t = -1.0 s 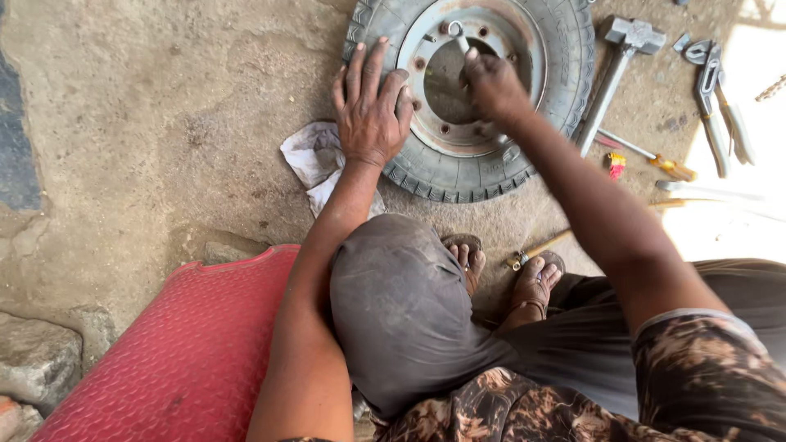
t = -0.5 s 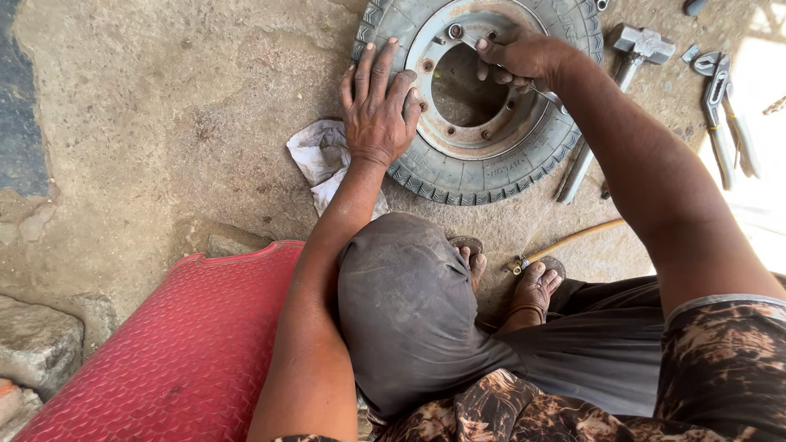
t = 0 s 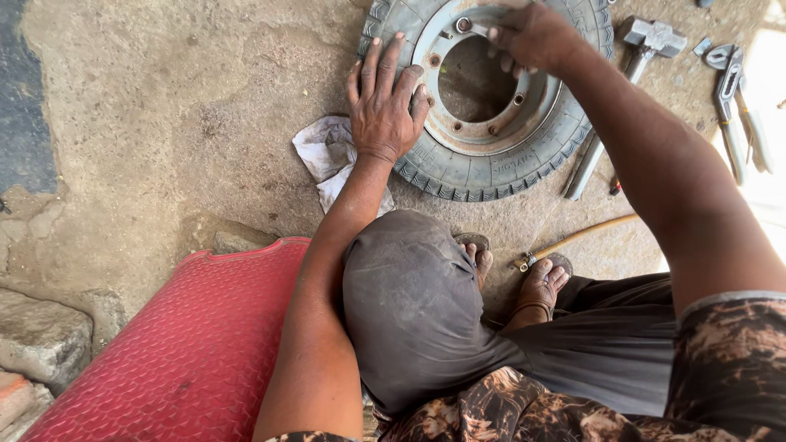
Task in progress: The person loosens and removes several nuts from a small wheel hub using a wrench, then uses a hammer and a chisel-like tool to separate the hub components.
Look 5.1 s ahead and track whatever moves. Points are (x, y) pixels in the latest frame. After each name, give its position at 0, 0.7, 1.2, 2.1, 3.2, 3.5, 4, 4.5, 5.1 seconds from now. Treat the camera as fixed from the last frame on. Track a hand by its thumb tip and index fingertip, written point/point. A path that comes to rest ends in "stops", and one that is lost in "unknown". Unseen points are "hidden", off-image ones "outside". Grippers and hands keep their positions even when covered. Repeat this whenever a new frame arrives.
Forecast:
silver ring wrench with red mark: (526, 45) (463, 98) (513, 54) (523, 57) (486, 86) (449, 63) (454, 96) (527, 42) (524, 64)
right hand: (492, 37)/(493, 49) (467, 48)/(452, 58) (480, 41)/(487, 65) (490, 50)/(506, 57) (547, 98)/(541, 55) (402, 130)/(405, 76) (464, 39)/(451, 54) (477, 23)/(480, 39) (487, 49)/(503, 64)

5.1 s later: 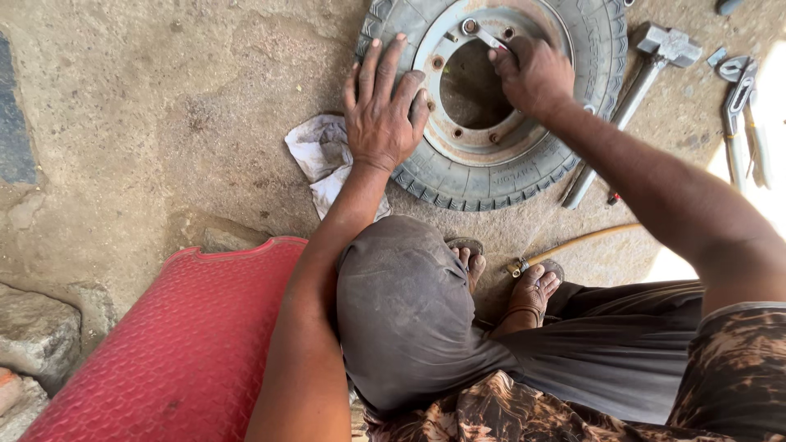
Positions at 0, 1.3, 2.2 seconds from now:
right hand: (493, 52)/(508, 67) (500, 57)/(514, 52) (505, 55)/(515, 43)

